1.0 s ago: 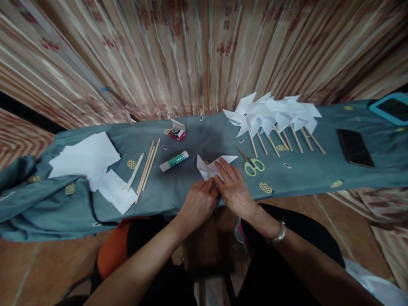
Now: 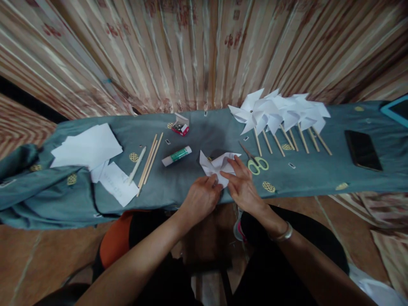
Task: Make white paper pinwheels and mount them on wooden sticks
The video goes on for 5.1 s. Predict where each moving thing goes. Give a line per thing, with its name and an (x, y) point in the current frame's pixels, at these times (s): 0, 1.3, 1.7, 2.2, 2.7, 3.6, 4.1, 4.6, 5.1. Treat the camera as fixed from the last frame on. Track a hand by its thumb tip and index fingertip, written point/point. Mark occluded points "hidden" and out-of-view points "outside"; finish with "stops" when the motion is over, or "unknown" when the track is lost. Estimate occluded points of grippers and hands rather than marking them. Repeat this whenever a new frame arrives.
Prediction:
white paper pinwheel: (217, 169) (217, 169) (217, 170) (215, 172) (215, 168) (209, 159) (203, 163) stops
left hand: (218, 191)/(220, 188) (219, 191)/(219, 189) (220, 191)/(220, 189) (203, 180)/(202, 168) (207, 163)/(214, 166) (199, 177)/(213, 158) (207, 176)/(211, 165) (205, 169)/(203, 160) (206, 169)/(205, 162)
right hand: (232, 182)/(218, 174) (231, 181)/(218, 175) (228, 185)/(217, 176) (225, 182)/(217, 177) (225, 178)/(215, 176) (207, 202)/(212, 163) (202, 202)/(206, 168) (198, 201)/(200, 171) (200, 200)/(200, 170)

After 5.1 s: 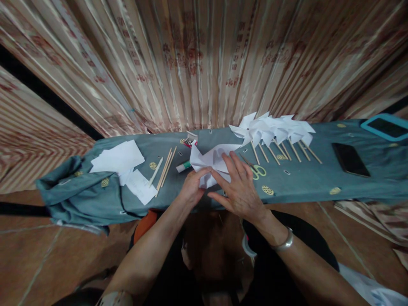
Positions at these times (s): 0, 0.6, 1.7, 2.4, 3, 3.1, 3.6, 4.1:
white paper pinwheel: (210, 166) (207, 164) (206, 167) (176, 151) (177, 150) (175, 150) (172, 150) (142, 148)
left hand: (214, 169)/(213, 165) (212, 166)/(209, 164) (210, 173)/(208, 169) (179, 155)/(175, 151) (178, 153)/(177, 150) (177, 153)/(176, 151) (175, 154)/(174, 153) (147, 150)/(144, 150)
right hand: (210, 194)/(209, 170) (208, 192)/(208, 171) (213, 187)/(208, 172) (207, 172)/(206, 162) (179, 165)/(184, 162) (179, 164)/(185, 161) (175, 168)/(180, 161) (191, 158)/(191, 159)

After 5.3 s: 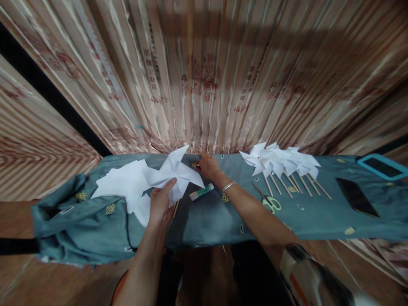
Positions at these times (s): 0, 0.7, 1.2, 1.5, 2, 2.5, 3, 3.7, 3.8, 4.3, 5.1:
white paper pinwheel: (174, 174) (176, 177) (175, 177) (179, 176) (206, 178) (218, 177) (222, 177) (248, 192) stops
small metal thumbtack: hidden hidden hidden (218, 175) (227, 199) (229, 200) (233, 200) (253, 201) stops
left hand: (178, 179)/(174, 177) (178, 180)/(175, 179) (178, 180)/(175, 179) (182, 180)/(178, 178) (210, 182)/(204, 177) (221, 180)/(216, 178) (224, 181)/(219, 179) (253, 200)/(248, 196) stops
right hand: (200, 165)/(199, 164) (202, 166)/(201, 167) (202, 165)/(201, 167) (219, 176)/(216, 178) (230, 202)/(224, 201) (229, 199)/(227, 199) (236, 201)/(235, 203) (258, 202)/(256, 205) stops

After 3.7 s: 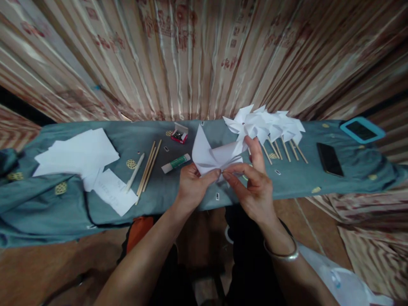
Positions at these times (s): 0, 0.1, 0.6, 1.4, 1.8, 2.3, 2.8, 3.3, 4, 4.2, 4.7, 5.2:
white paper pinwheel: (217, 162) (217, 161) (216, 161) (216, 162) (216, 161) (216, 162) (213, 162) (212, 163) (216, 168) (217, 171) (219, 176) (216, 176)
small metal thumbtack: (222, 171) (222, 171) (222, 171) (222, 172) (221, 172) (221, 172) (219, 173) (218, 171) (218, 173) (219, 175) (220, 180) (216, 177)
left hand: (222, 171)/(218, 166) (223, 171)/(219, 166) (223, 172)/(219, 167) (223, 172)/(218, 168) (223, 172)/(219, 167) (222, 171)/(218, 166) (220, 174)/(217, 169) (221, 173)/(215, 167) (220, 175)/(215, 170) (221, 178)/(216, 173) (221, 181)/(217, 176) (217, 179)/(212, 175)
right hand: (228, 172)/(225, 176) (228, 173)/(225, 175) (226, 173)/(224, 175) (226, 173)/(224, 175) (227, 172)/(224, 175) (225, 173)/(223, 175) (222, 172)/(221, 175) (218, 172)/(218, 174) (219, 174)/(221, 168) (221, 177)/(221, 171) (221, 182)/(220, 177) (217, 177)/(214, 174)

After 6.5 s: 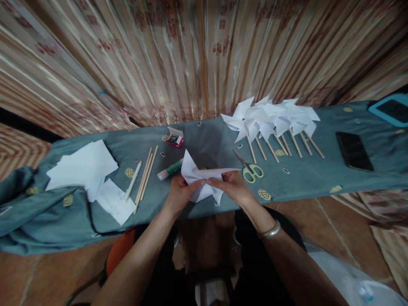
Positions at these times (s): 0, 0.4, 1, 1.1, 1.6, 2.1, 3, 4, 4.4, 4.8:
white paper pinwheel: (206, 179) (205, 180) (205, 180) (205, 180) (206, 181) (204, 178) (202, 177) (197, 173) (194, 172) (192, 170)
left hand: (206, 182)/(204, 177) (206, 182)/(203, 178) (206, 181)/(203, 178) (206, 182)/(203, 178) (205, 182)/(202, 179) (204, 182)/(201, 176) (202, 179)/(201, 175) (199, 174)/(196, 171) (195, 174)/(192, 172) (193, 171)/(191, 169)
right hand: (205, 181)/(204, 176) (204, 182)/(203, 177) (204, 181)/(203, 176) (204, 181)/(204, 177) (204, 181)/(203, 177) (204, 179)/(205, 177) (203, 177)/(204, 175) (198, 176)/(201, 173) (193, 175)/(196, 172) (192, 173)/(196, 171)

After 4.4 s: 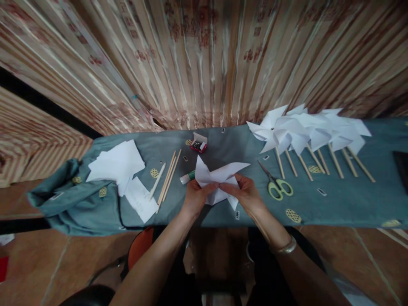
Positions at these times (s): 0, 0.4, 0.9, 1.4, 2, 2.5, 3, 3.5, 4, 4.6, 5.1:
white paper pinwheel: (219, 181) (217, 178) (218, 178) (231, 185) (240, 191) (269, 236) (296, 252) (299, 247) (297, 241) stops
wooden stick: (172, 175) (172, 175) (172, 175) (174, 165) (172, 163) (231, 208) (248, 214) (256, 215) (256, 212) (261, 214) (262, 214)
left hand: (220, 184)/(216, 180) (219, 180)/(216, 177) (221, 179)/(218, 178) (173, 169)/(176, 165) (172, 166)/(178, 161) (236, 208)/(235, 206) (253, 222)/(248, 221) (257, 220)/(251, 222) (257, 220)/(250, 221) (263, 223)/(256, 221) (265, 223)/(257, 222)
right hand: (219, 185)/(220, 180) (218, 182)/(220, 179) (218, 182)/(220, 178) (233, 188)/(234, 181) (245, 194)/(243, 187) (283, 237)/(268, 228) (317, 246)/(294, 229) (311, 238)/(292, 225) (309, 234)/(295, 220) (310, 235)/(296, 222) (316, 235)/(299, 219)

